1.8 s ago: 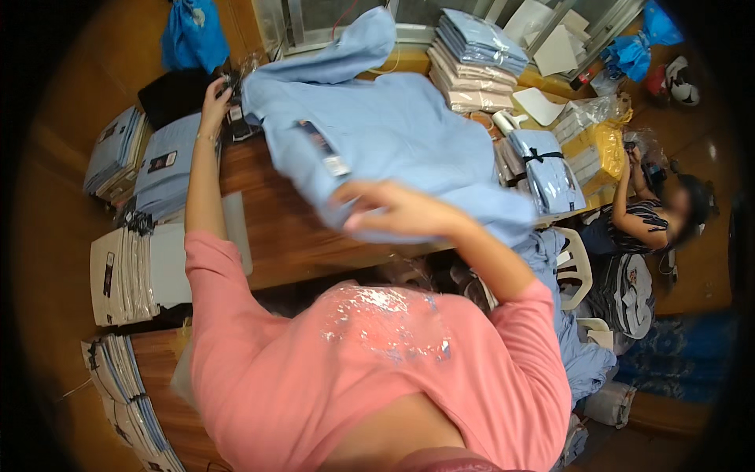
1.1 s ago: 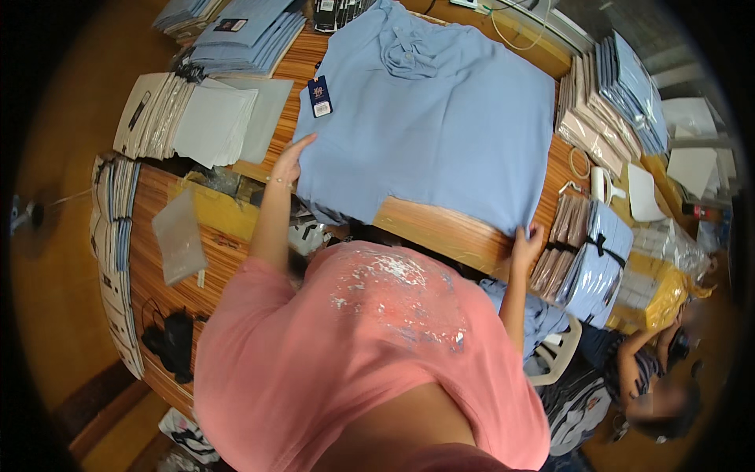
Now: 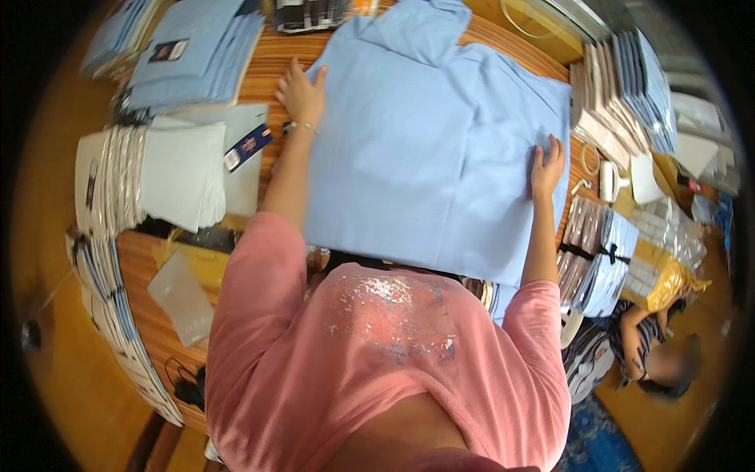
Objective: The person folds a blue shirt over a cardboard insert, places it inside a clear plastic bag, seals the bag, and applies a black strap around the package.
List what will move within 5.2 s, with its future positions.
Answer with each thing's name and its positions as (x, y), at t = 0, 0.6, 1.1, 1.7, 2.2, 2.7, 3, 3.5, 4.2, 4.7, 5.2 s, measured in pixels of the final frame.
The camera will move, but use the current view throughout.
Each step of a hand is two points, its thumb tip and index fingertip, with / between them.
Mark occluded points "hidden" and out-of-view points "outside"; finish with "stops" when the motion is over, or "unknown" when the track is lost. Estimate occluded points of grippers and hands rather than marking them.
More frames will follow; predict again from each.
light blue shirt: (431, 153) (431, 154) (468, 148) (468, 148) (468, 148) (468, 148) (468, 148) (468, 148) (429, 168) (444, 147) (438, 138)
cardboard insert sheet: (183, 175) (183, 175) (183, 175) (199, 182) (399, 174) (333, 144) (337, 148) (333, 148) (329, 170) stops
left hand: (324, 68)/(301, 58) (339, 79)/(340, 62) (283, 162)/(267, 139) (202, 232)/(211, 207) (289, 187)/(279, 163) (333, 189)/(330, 158) (336, 181)/(336, 159) (331, 182)/(320, 158) (331, 213)/(345, 213) (324, 148)/(329, 125) (411, 122)/(411, 110)
right hand: (536, 149)/(549, 136) (538, 115)/(546, 103) (531, 219)/(550, 202) (368, 198)/(352, 175) (465, 178)/(466, 167) (400, 137)/(405, 131) (408, 146)/(431, 118) (409, 143)/(417, 116) (510, 280)/(509, 278) (572, 222)/(570, 210) (579, 183)/(570, 176)

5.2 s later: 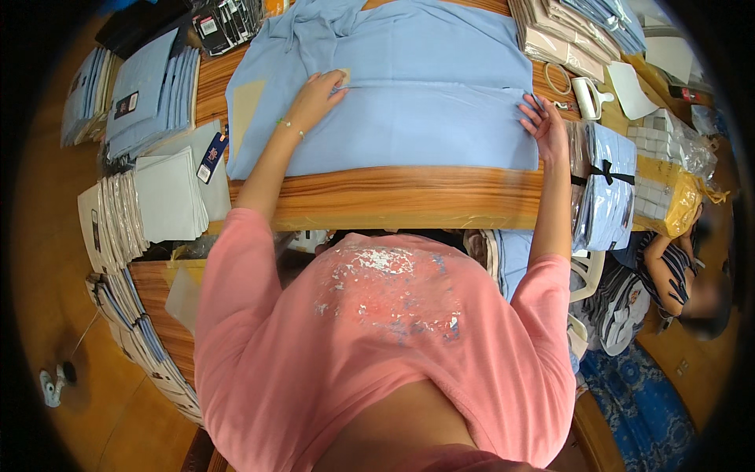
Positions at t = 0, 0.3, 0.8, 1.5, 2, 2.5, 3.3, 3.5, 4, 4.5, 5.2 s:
light blue shirt: (389, 100) (402, 91) (391, 127) (367, 132) (373, 143) (394, 141) (395, 159) (388, 165) (365, 171) (330, 172) (377, 170)
left hand: (346, 93)/(343, 83) (346, 82)/(340, 75) (351, 127)/(346, 117) (284, 153)/(268, 133) (275, 174)/(302, 168) (238, 211)/(233, 207) (218, 133)/(224, 123) (264, 207)/(255, 199) (294, 241)/(291, 230) (274, 171)/(294, 166) (274, 156)/(271, 146)
right hand: (546, 100)/(535, 97) (525, 97)/(521, 94) (489, 172)/(504, 152) outside (498, 151)/(485, 134) (499, 153)/(500, 139) (568, 160)/(569, 151) (549, 202)/(546, 193) (248, 158)/(242, 149) (242, 296)/(239, 281) (505, 155)/(507, 154)

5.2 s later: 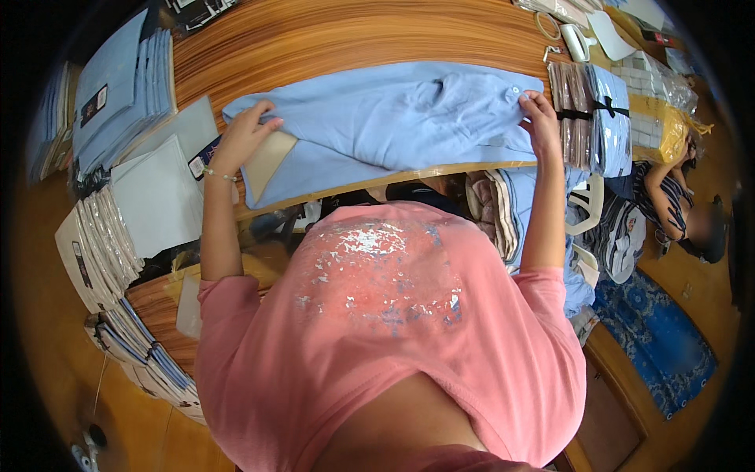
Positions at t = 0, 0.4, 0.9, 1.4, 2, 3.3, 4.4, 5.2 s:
light blue shirt: (389, 124) (410, 119) (418, 114) (401, 121) (369, 124) (379, 114) (369, 108) (421, 65)
cardboard insert sheet: (269, 159) (269, 159) (269, 159) (269, 159) (269, 159) (316, 80) hidden hidden
left hand: (281, 120)/(273, 112) (387, 111)/(380, 82) (486, 139)/(489, 107) (462, 111)/(441, 78) (479, 148)/(468, 123) (293, 124)/(290, 115) (315, 125)/(316, 136) (328, 101)/(327, 65)
right hand: (520, 97)/(521, 96) (529, 113)/(548, 107) (529, 111)/(526, 93) (500, 114)/(496, 99) (482, 92)/(465, 85) (372, 39)/(359, 38) (357, 46)/(346, 34) (509, 58)/(500, 39)

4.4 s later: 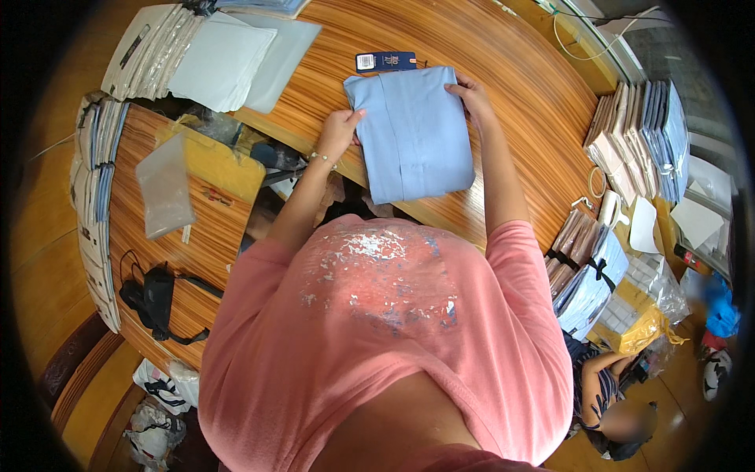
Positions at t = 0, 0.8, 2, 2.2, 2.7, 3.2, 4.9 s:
light blue shirt: (413, 136) (472, 115) (439, 153) (439, 152) (437, 163) stops
left hand: (366, 115)/(360, 123) (392, 87)/(412, 63) (370, 162)/(361, 153) (390, 133)/(391, 128) (427, 160)/(440, 168) (413, 200)/(416, 200) (414, 173)/(414, 168)
right hand: (444, 86)/(445, 74) (542, 161)/(545, 143) (432, 184)/(445, 173) (410, 177)/(416, 163) (441, 225)/(442, 216) (454, 210)/(456, 203) (435, 181)/(436, 180)

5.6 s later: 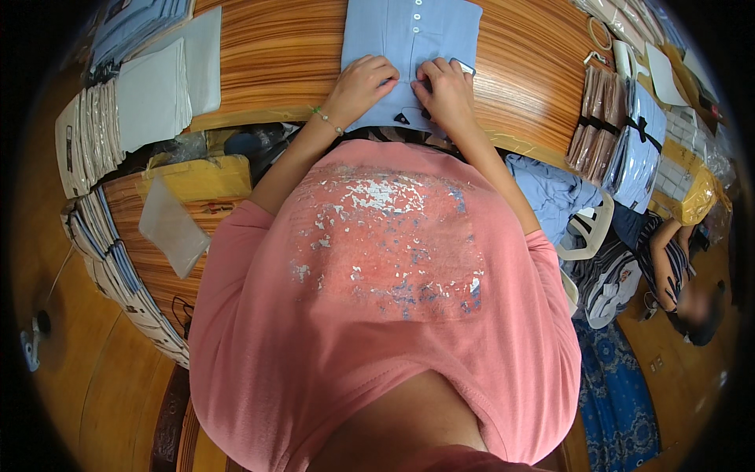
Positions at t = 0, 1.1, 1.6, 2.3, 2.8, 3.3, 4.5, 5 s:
light blue shirt: (409, 63) (409, 63) (410, 61) (412, 59) (394, 71) (400, 53) stops
clear plastic bag: (173, 227) (173, 227) (173, 227) (173, 227) (173, 227) (173, 227) (171, 213) (187, 23)
left hand: (396, 82)/(394, 76) (399, 80)/(395, 76) (399, 81)/(398, 74) (406, 87)/(408, 79) (185, 91)/(169, 90) (174, 152)/(163, 150) (167, 268)/(165, 265) (181, 65)/(185, 67)
right hand: (416, 84)/(423, 79) (421, 82)/(421, 80) (425, 78)/(428, 71) (455, 31)/(456, 17) (339, 21)/(332, 4) (212, 78)/(199, 74) (130, 192)/(134, 193) outside

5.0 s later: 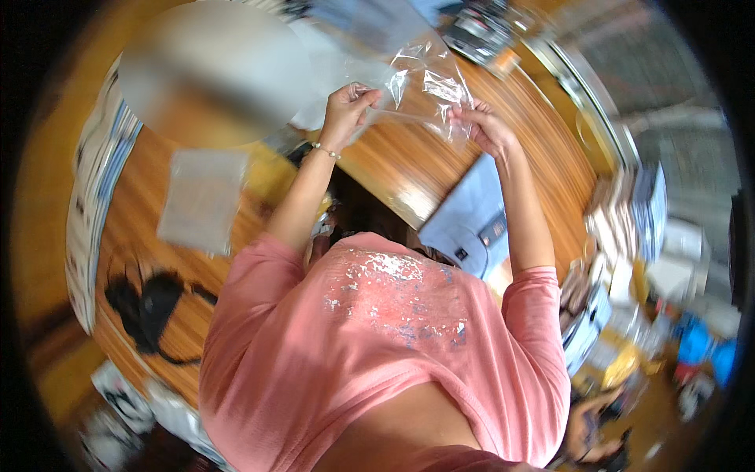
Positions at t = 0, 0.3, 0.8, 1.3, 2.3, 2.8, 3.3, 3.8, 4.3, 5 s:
light blue shirt: (472, 218) (472, 218) (472, 218) (486, 219) (467, 213) (505, 188) (537, 191) (525, 212) (522, 207) (534, 198)
clear plastic bag: (413, 77) (521, 131) (517, 144) (509, 167) (459, 207) (486, 186) (514, 179) (520, 203) (515, 199) (512, 196)
left hand: (377, 94)/(373, 98) (490, 135)/(489, 136) (477, 149)/(473, 143) (468, 174)/(469, 168) (406, 227)/(401, 226) (451, 206)/(459, 181) (503, 197)/(497, 189) (499, 248)/(495, 244) (490, 242)/(493, 231) (472, 258)/(481, 241)
right hand: (456, 108)/(447, 99) (535, 187)/(530, 185) (520, 195)/(520, 200) (516, 218)/(514, 218) (467, 274)/(465, 278) (493, 239)/(489, 242) (522, 231)/(525, 222) (506, 230)/(511, 218) (502, 223)/(510, 204) (500, 223)/(509, 208)

